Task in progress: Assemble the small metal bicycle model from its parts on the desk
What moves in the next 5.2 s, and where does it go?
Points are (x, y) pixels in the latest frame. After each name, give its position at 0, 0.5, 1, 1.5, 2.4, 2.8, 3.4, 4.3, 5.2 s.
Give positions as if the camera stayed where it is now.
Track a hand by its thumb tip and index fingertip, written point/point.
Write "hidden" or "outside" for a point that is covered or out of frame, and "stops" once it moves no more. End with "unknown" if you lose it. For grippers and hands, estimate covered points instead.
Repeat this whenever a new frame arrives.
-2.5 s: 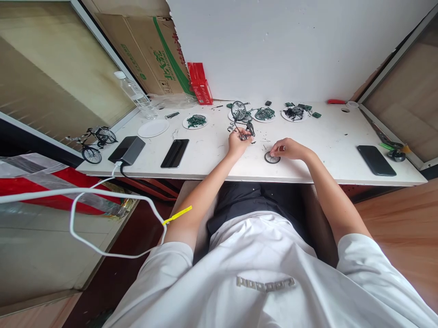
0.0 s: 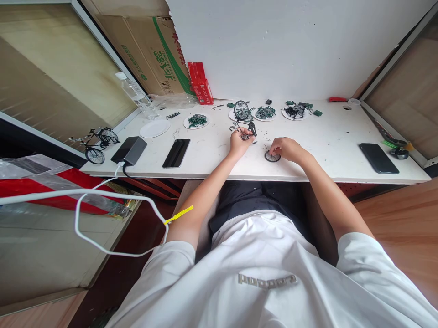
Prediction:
right hand: (277, 152)/(270, 156) (274, 153)/(271, 154) (274, 154)/(270, 155) (275, 153)/(272, 154) (271, 151)/(273, 150) (273, 151)/(273, 150) (272, 156)/(271, 155) (271, 157)/(271, 156) (268, 156)/(273, 155)

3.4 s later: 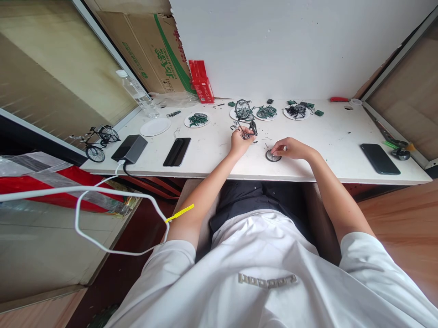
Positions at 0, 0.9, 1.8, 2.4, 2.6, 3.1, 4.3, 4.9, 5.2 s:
partly assembled black model bicycle: (244, 124) (245, 124) (244, 124) (245, 124) (245, 124) (245, 124) (262, 130) stops
small spoked model wheel: (273, 155) (273, 155) (272, 155) (270, 155) (270, 152) (269, 145) (272, 137) stops
left hand: (255, 137)/(247, 133) (255, 137)/(247, 133) (255, 138)/(248, 133) (255, 138)/(247, 133) (256, 138)/(247, 133) (256, 138)/(247, 133) (271, 148)/(261, 141) stops
right hand: (273, 155)/(272, 155) (272, 156)/(272, 155) (269, 156)/(274, 155) (270, 158)/(271, 150) (269, 158)/(272, 149) (266, 149)/(269, 149) (270, 139)/(269, 128) (269, 139)/(271, 128) (272, 138)/(274, 128)

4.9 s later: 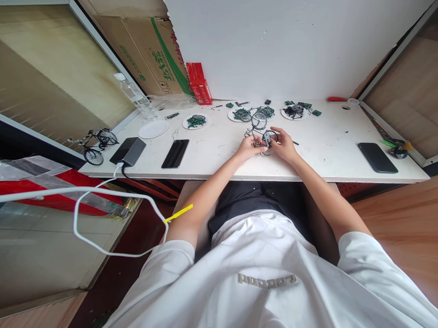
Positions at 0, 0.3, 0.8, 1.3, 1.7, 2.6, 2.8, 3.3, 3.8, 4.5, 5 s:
left hand: (269, 150)/(260, 143) (268, 150)/(260, 142) (268, 147)/(260, 139) (268, 145)/(258, 137) stops
right hand: (267, 139)/(269, 128) (270, 138)/(272, 129) (273, 134)/(277, 125) (273, 133)/(276, 127) (271, 133)/(273, 126) (267, 138)/(272, 131) (267, 139)/(271, 132) (268, 139)/(269, 133) (269, 140)/(269, 132) (267, 140)/(271, 136) (268, 138)/(270, 138)

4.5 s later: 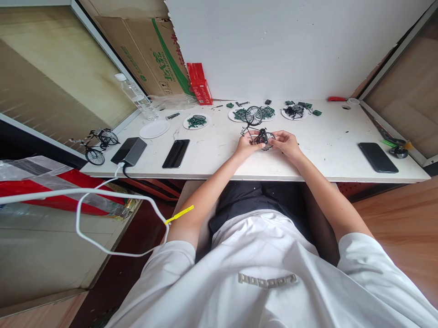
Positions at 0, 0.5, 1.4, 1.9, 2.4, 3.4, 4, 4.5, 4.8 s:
partly assembled black model bicycle: (257, 128) (257, 128) (257, 128) (257, 128) (259, 127) (272, 120) (271, 121) (270, 122) (268, 122)
small spoked model wheel: (267, 140) (268, 140) (268, 139) (267, 140) (268, 139) (276, 131) stops
left hand: (268, 146)/(259, 134) (268, 145)/(259, 134) (269, 143)/(260, 133) (269, 144)/(257, 133) (269, 146)/(260, 133) (192, 153)/(184, 145) (180, 136)/(172, 137) (205, 132)/(198, 128) (236, 134)/(234, 131)
right hand: (268, 140)/(271, 136) (268, 138)/(270, 138) (270, 136)/(271, 133) (265, 141)/(269, 136) (267, 139)/(269, 138) (276, 129)/(278, 132) stops

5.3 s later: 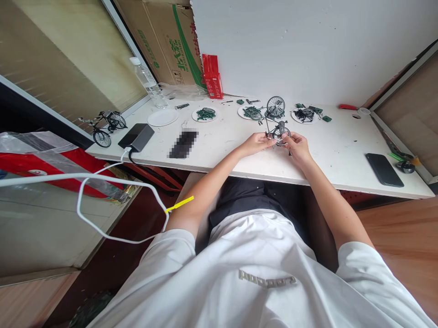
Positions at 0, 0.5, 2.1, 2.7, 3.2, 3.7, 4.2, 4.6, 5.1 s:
left hand: (279, 143)/(278, 143) (200, 140)/(190, 125) (182, 132)/(178, 138) (183, 134)/(179, 137) (186, 139)/(180, 136) (182, 121)/(179, 128) (251, 140)/(249, 148) (252, 146)/(251, 151) (253, 152)/(252, 155)

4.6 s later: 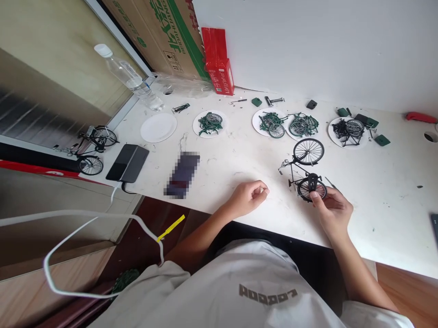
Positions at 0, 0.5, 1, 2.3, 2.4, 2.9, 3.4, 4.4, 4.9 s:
partly assembled black model bicycle: (305, 170) (302, 172) (300, 173) (282, 177) (279, 174) (272, 171) (265, 169) stops
small spoked model wheel: (312, 190) (309, 191) (307, 193) (294, 194) (290, 191) (283, 186) (277, 182) stops
left hand: (268, 193)/(266, 196) (268, 195)/(266, 198) (269, 198)/(268, 197) (297, 205)/(291, 186) (292, 200)/(287, 182) (287, 199)/(281, 179) (283, 193)/(275, 176) (284, 190)/(275, 176) (283, 188)/(273, 176)
right hand: (311, 192)/(314, 190) (309, 194)/(312, 192) (306, 197)/(309, 194) (296, 202)/(293, 191) (292, 200)/(289, 189) (294, 192)/(290, 178) (317, 178)/(312, 173) (345, 175)/(344, 173) (334, 177)/(335, 175)

